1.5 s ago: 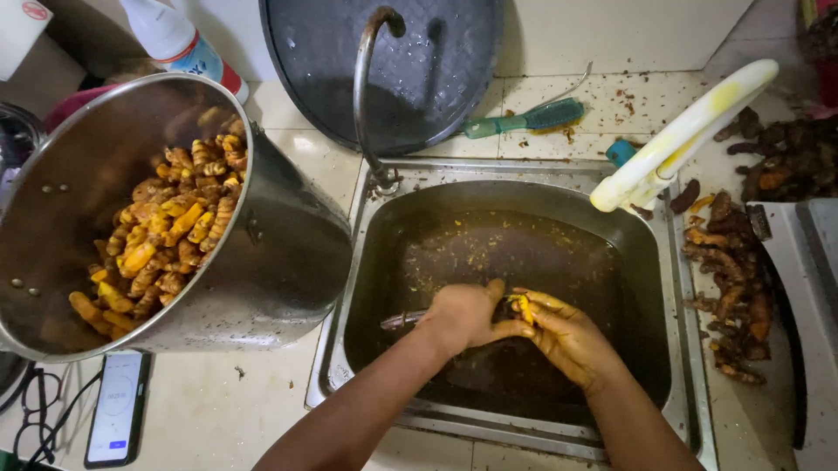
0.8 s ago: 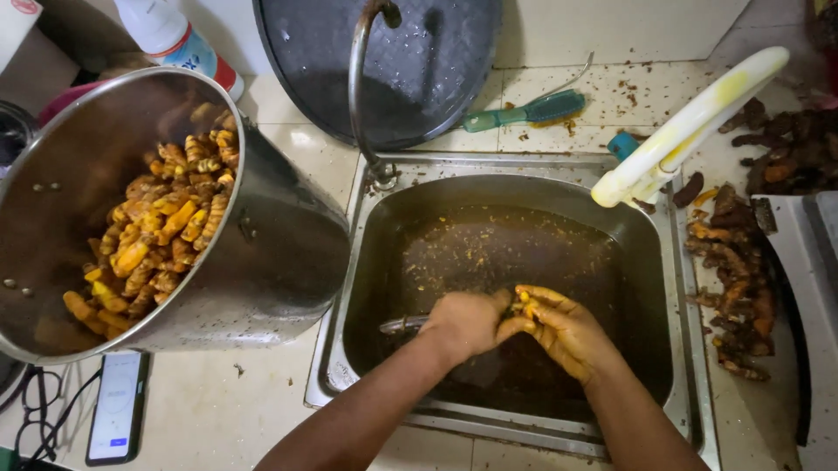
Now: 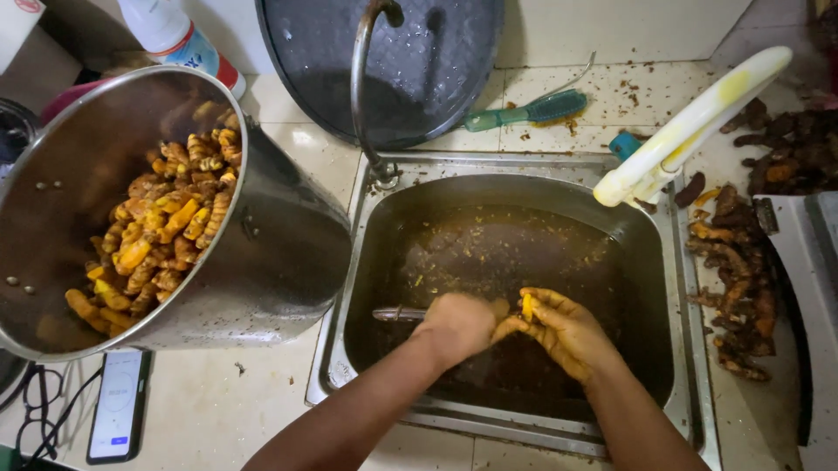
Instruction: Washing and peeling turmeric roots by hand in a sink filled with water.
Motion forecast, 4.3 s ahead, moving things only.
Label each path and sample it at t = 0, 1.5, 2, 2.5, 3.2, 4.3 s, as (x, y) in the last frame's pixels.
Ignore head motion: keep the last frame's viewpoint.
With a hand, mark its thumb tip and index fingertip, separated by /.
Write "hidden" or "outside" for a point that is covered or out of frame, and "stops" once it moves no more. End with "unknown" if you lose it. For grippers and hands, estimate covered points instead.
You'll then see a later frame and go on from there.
left hand: (517, 326)/(495, 316) (515, 328)/(490, 300) (523, 329)/(500, 295) (518, 327)/(494, 297) (519, 321)/(497, 316) (517, 332)/(495, 309)

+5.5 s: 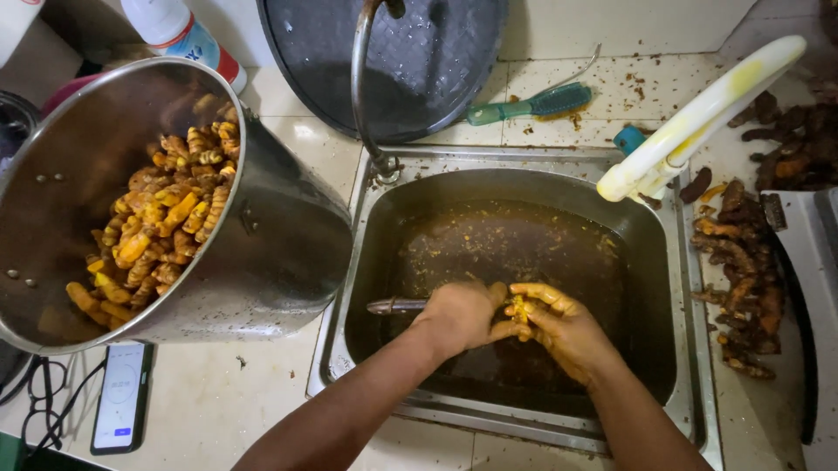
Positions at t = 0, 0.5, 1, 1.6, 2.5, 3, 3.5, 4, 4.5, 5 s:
small paring knife: (405, 306) (404, 313) (404, 312) (405, 323) hidden hidden hidden hidden hidden hidden
small peeled yellow turmeric root: (519, 310) (519, 311) (526, 308) (525, 306) (534, 292) (529, 294) (530, 295) (539, 294) (509, 280) (155, 158)
left hand: (519, 330)/(493, 300) (522, 331)/(492, 305) (518, 329)/(494, 321) (522, 324)/(500, 315) (522, 304)/(519, 277) (519, 304)/(517, 282) (517, 297)/(516, 298) (523, 299)/(522, 295) (495, 259)/(498, 262) (490, 279)/(499, 260)
right hand: (525, 308)/(514, 287) (524, 310)/(515, 292) (531, 306)/(523, 292) (530, 305)/(522, 288) (539, 299)/(538, 271) (536, 296)/(536, 284) (536, 300)/(537, 289) (541, 297)/(541, 287) (484, 280)/(481, 272) (346, 190)/(333, 185)

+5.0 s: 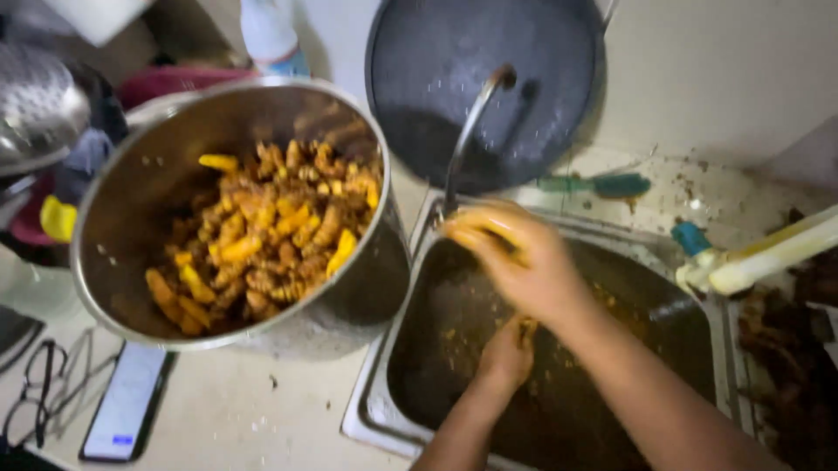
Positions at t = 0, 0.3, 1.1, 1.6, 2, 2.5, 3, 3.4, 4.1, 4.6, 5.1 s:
small paring knife: hidden hidden hidden (529, 343) (526, 336) (522, 327) (519, 320) (517, 328) (512, 326) (563, 336) (546, 340)
handful of brown-orange turmeric roots: hidden hidden hidden hidden hidden (540, 369) (543, 362) (553, 355) (554, 364) (558, 354) (566, 350)
left hand: (526, 337)/(535, 320) (543, 372)/(541, 344) (551, 373)/(555, 345) (535, 313)/(513, 317) (481, 355)/(471, 353) (531, 384)/(534, 382) (520, 343)/(511, 345) (511, 356)/(507, 339) (527, 349)/(519, 345) (570, 369)/(544, 349) (572, 367)/(556, 349)
right hand: (463, 234)/(450, 227) (550, 352)/(542, 352) (565, 350)/(562, 344) (533, 368)/(541, 346) (553, 384)/(561, 354) (542, 375)/(536, 352) (566, 342)/(559, 340) (558, 349)/(549, 340) (556, 352)/(547, 346) (561, 350)/(560, 339) (570, 347)/(560, 329)

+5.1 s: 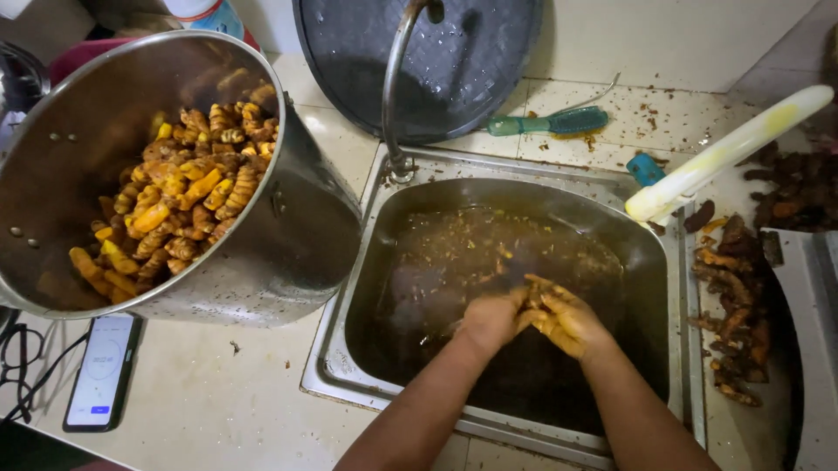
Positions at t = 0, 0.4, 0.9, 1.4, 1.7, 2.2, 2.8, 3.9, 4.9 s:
small paring knife: (513, 290) (532, 289) (533, 284) (457, 325) (526, 278) (526, 277) (529, 281) (541, 295) (529, 278)

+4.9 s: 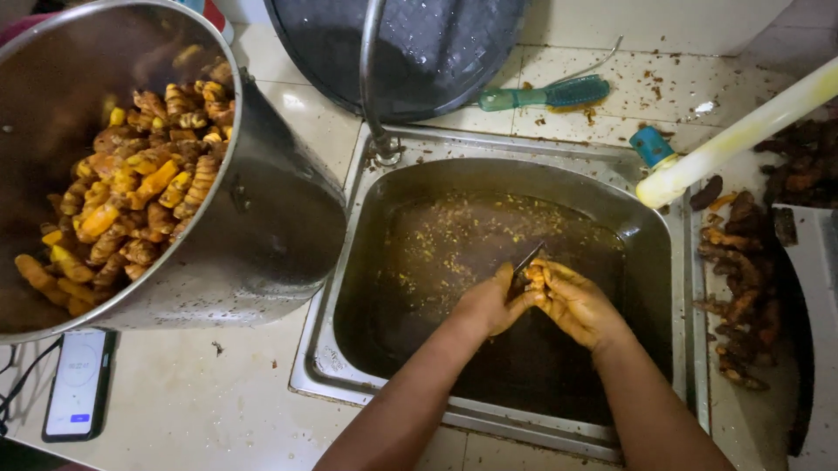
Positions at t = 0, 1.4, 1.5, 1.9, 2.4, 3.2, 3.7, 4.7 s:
small paring knife: (525, 262) (522, 280) (524, 278) (533, 269) (530, 268) (524, 269) (519, 271) (515, 272)
handful of brown-orange turmeric roots: (534, 276) (537, 283) (539, 278) (535, 279) (538, 281) (530, 279) (536, 285) (523, 302)
left hand: (540, 296)/(512, 277) (535, 303)/(512, 286) (538, 306)/(514, 292) (539, 304)/(517, 280) (541, 304)/(517, 275) (532, 298)/(507, 274) (536, 308)/(518, 286) (522, 306)/(505, 291)
right hand: (545, 273)/(535, 263) (543, 278)/(536, 266) (544, 280)/(538, 266) (538, 280)/(530, 265) (544, 278)/(536, 267) (538, 283)/(533, 267) (538, 282)/(531, 270) (526, 289)/(523, 281)

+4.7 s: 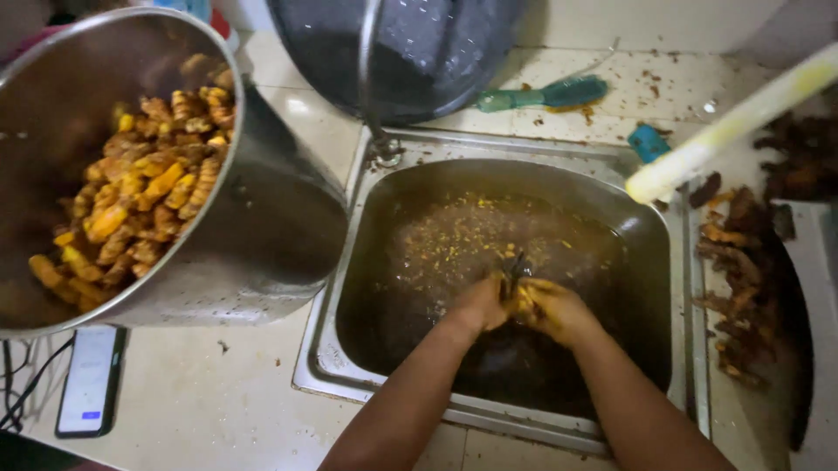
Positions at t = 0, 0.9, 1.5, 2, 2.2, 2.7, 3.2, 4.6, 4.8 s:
small paring knife: (515, 271) (528, 267) (527, 266) (503, 256) (514, 261) (518, 269) (521, 272) (524, 269) (521, 278)
handful of brown-orange turmeric roots: (524, 301) (539, 288) (541, 292) (537, 288) (534, 278) (534, 281) (539, 287) (535, 278) (531, 278)
left hand: (521, 305)/(505, 290) (539, 292)/(522, 288) (538, 285)/(522, 282) (531, 279)/(500, 280) (538, 280)/(519, 281) (527, 281)/(513, 295) (539, 286)/(526, 298) (526, 284)/(508, 275) (526, 284)/(515, 280)
right hand: (526, 288)/(523, 280) (535, 270)/(532, 281) (530, 266)/(526, 272) (541, 265)/(525, 265) stops

